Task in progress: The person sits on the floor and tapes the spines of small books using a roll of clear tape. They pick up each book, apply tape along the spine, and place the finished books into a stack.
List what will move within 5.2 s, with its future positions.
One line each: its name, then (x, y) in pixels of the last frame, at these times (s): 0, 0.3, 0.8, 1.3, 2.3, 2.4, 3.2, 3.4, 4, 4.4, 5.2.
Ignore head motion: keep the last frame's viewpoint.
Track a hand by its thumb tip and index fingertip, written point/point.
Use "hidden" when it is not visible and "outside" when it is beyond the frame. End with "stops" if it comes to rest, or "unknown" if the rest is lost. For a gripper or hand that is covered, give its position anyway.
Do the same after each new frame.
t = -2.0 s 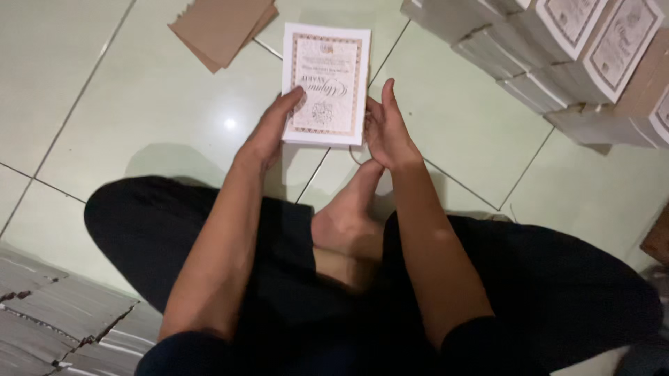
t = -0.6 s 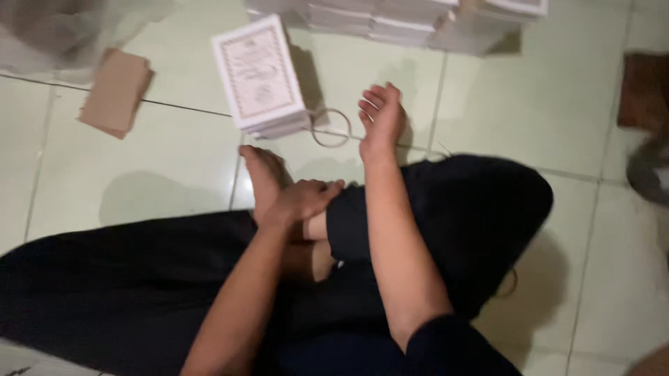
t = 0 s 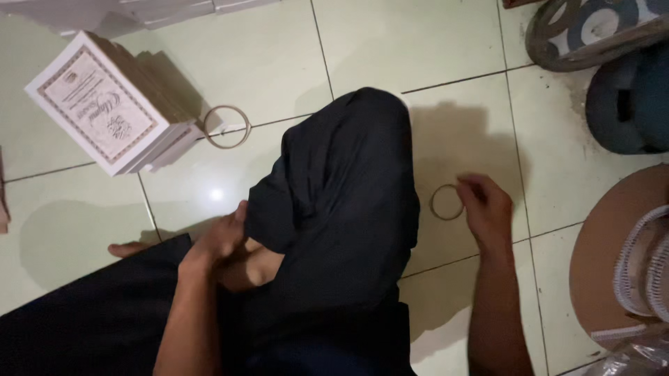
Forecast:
white tape roll with loose core: hidden hidden (494, 90) (183, 188) (191, 210) (199, 208) (206, 188) (204, 184) (207, 198) (214, 196) (237, 177)
left hand: (248, 200)/(250, 220) (250, 245)/(251, 222) (243, 246)/(230, 247) (86, 210)/(68, 165) (133, 215)/(125, 206) (141, 213)/(140, 204) (127, 208)/(139, 209) (145, 214)/(143, 206) (179, 211)/(177, 211) (193, 216)/(192, 221) (213, 197)/(209, 195)
right hand: (460, 188)/(462, 183) (419, 133)/(445, 129) (474, 93)/(487, 98) (155, 243)/(150, 220) (194, 225)/(187, 225) (208, 205)/(198, 208) (224, 191)/(220, 187) (218, 190)/(216, 188) (469, 186)/(486, 188) (465, 225)/(470, 228) (337, 153)/(363, 125)

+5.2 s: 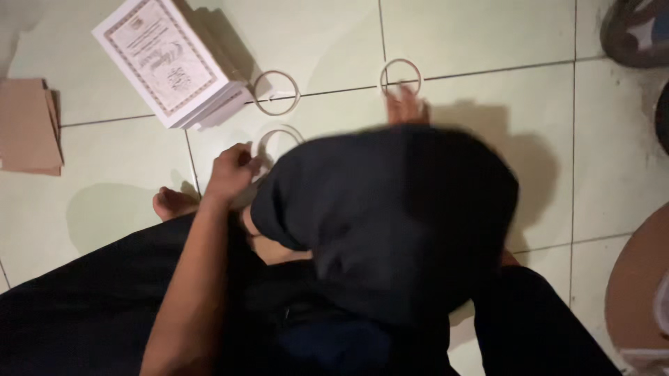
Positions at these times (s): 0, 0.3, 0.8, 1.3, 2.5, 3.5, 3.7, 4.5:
white tape roll with loose core: (279, 148) (283, 151) (256, 170) hidden (254, 167) stops
white tape roll with red-printed core: (400, 78) (382, 88) outside (300, 83) (201, 125) (222, 111) stops
left hand: (258, 164)/(254, 163) (263, 164)/(259, 163) (252, 186)/(223, 181) (260, 80)/(256, 51) (149, 51)/(142, 38) outside stops
right hand: (386, 133)/(416, 106) (370, 121)/(379, 99) (433, 26)/(435, 19) (320, 140)/(311, 141) (201, 132)/(204, 85) (240, 105)/(242, 109) (242, 108)/(242, 112) (245, 106)/(245, 110)

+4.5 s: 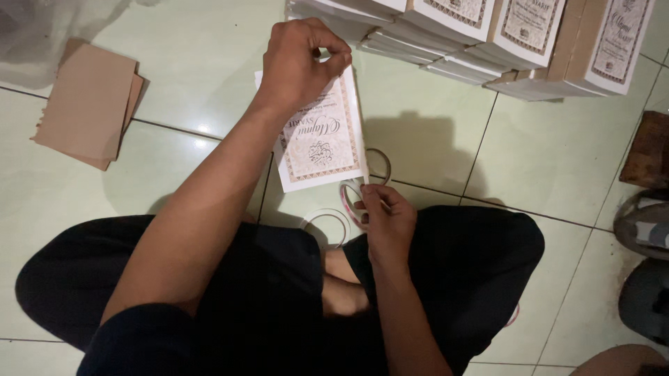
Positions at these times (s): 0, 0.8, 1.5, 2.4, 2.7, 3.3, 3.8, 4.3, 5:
small white book with ornate border: (311, 127) (311, 127) (311, 127) (311, 127) (311, 127) (308, 125) (308, 127) (311, 121) (281, 142)
white tape roll with red-printed core: (355, 205) (354, 203) (375, 194) (400, 197) (428, 222) (453, 239) (470, 252) (460, 243) (459, 242)
left hand: (345, 61)/(352, 61) (340, 62)/(349, 65) (353, 95)/(345, 79) (352, 118)/(351, 68) (345, 185)/(369, 167) (326, 183)/(364, 135) (323, 189)/(356, 94) (326, 183)/(370, 146) (300, 184)/(311, 142)
right hand: (369, 194)/(365, 195) (370, 191)/(366, 194) (371, 188)/(366, 187) (402, 203)/(401, 206) (451, 225)/(450, 232) (492, 240)/(495, 256) (510, 281)/(503, 266) (495, 273)/(486, 251) (492, 270)/(486, 249)

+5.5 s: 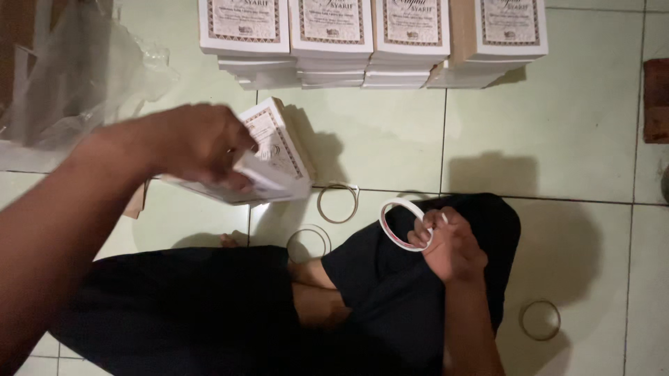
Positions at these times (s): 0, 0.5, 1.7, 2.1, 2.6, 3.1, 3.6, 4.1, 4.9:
small white book with ornate border: (243, 175) (419, 145) (442, 134) (427, 147) stops
white tape roll with red-printed core: (406, 225) (404, 234) (412, 242) (415, 238) (338, 213) (308, 207) (316, 219) (312, 224) (313, 228)
left hand: (245, 198)/(229, 179) (417, 130)/(402, 143) (416, 177)/(416, 143) (400, 204)/(407, 173) (332, 225)/(333, 208) (271, 149)/(274, 146) (264, 105)/(272, 106) stops
right hand: (452, 243)/(444, 232) (461, 249)/(448, 252) (453, 264)/(441, 250) (450, 250)/(440, 240) (331, 219)/(330, 218) (300, 205)/(313, 187) (322, 205)/(327, 200) (321, 210)/(321, 212) (324, 208)/(323, 212)

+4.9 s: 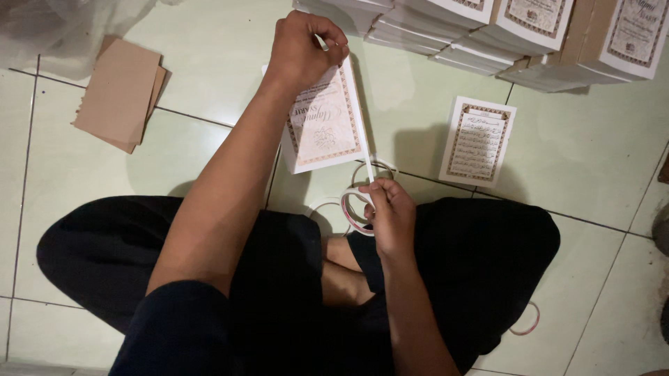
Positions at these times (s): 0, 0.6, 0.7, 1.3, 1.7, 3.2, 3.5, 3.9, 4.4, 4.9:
small white book with ornate border: (320, 115) (320, 115) (320, 115) (320, 115) (320, 115) (313, 112) (319, 116) (476, 156) (511, 153) (503, 148)
white tape roll with red-printed core: (362, 211) (364, 204) (366, 202) (368, 201) (367, 185) (416, 230) (415, 224) (420, 241) (419, 244) (420, 237)
left hand: (341, 55)/(347, 54) (348, 56)/(348, 55) (342, 58)/(351, 57) (366, 152)/(362, 156) (370, 143)/(369, 141) (350, 165)/(371, 147) (349, 171)/(372, 160) (528, 152)/(553, 116) (555, 142)/(565, 138) (524, 151)/(545, 138)
right hand: (374, 191)/(369, 194) (375, 183)/(371, 189) (375, 185)/(371, 188) (371, 179)/(368, 185) (367, 175)/(374, 184) (446, 228)/(465, 244) (441, 223)/(452, 228) (437, 243)/(447, 246) (427, 245)/(442, 250) (439, 244)/(442, 246)

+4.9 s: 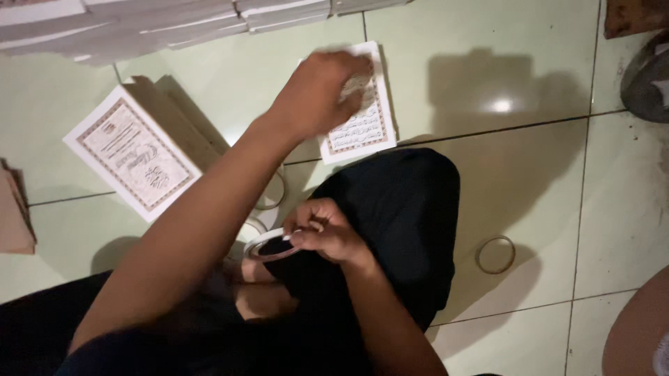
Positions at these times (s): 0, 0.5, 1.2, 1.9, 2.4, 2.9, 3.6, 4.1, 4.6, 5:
white tape roll with loose core: (247, 236) (230, 235) (197, 232) outside hidden hidden hidden hidden hidden hidden
white tape roll with red-printed core: (274, 245) (272, 248) (278, 243) (272, 241) (259, 247) (192, 311) (192, 324) (190, 260) (208, 222) (221, 217)
empty cardboard tape ring: (267, 190) (267, 190) (200, 228) outside hidden hidden hidden hidden hidden hidden
left hand: (356, 102)/(373, 77) (239, 255)/(257, 231) (195, 261)/(190, 260) outside (96, 339)/(95, 318) outside (164, 354)/(152, 363) (151, 274)/(149, 285) (105, 139)/(112, 142) (106, 96)/(135, 98)
right hand: (294, 246)/(311, 241) (300, 245)/(316, 238) (308, 236)/(320, 235) (309, 241)/(313, 233) (290, 255)/(292, 243) (227, 334)/(232, 319) (218, 322)/(221, 306) (201, 264)/(206, 251) (210, 208)/(215, 202) (220, 201)/(226, 198)

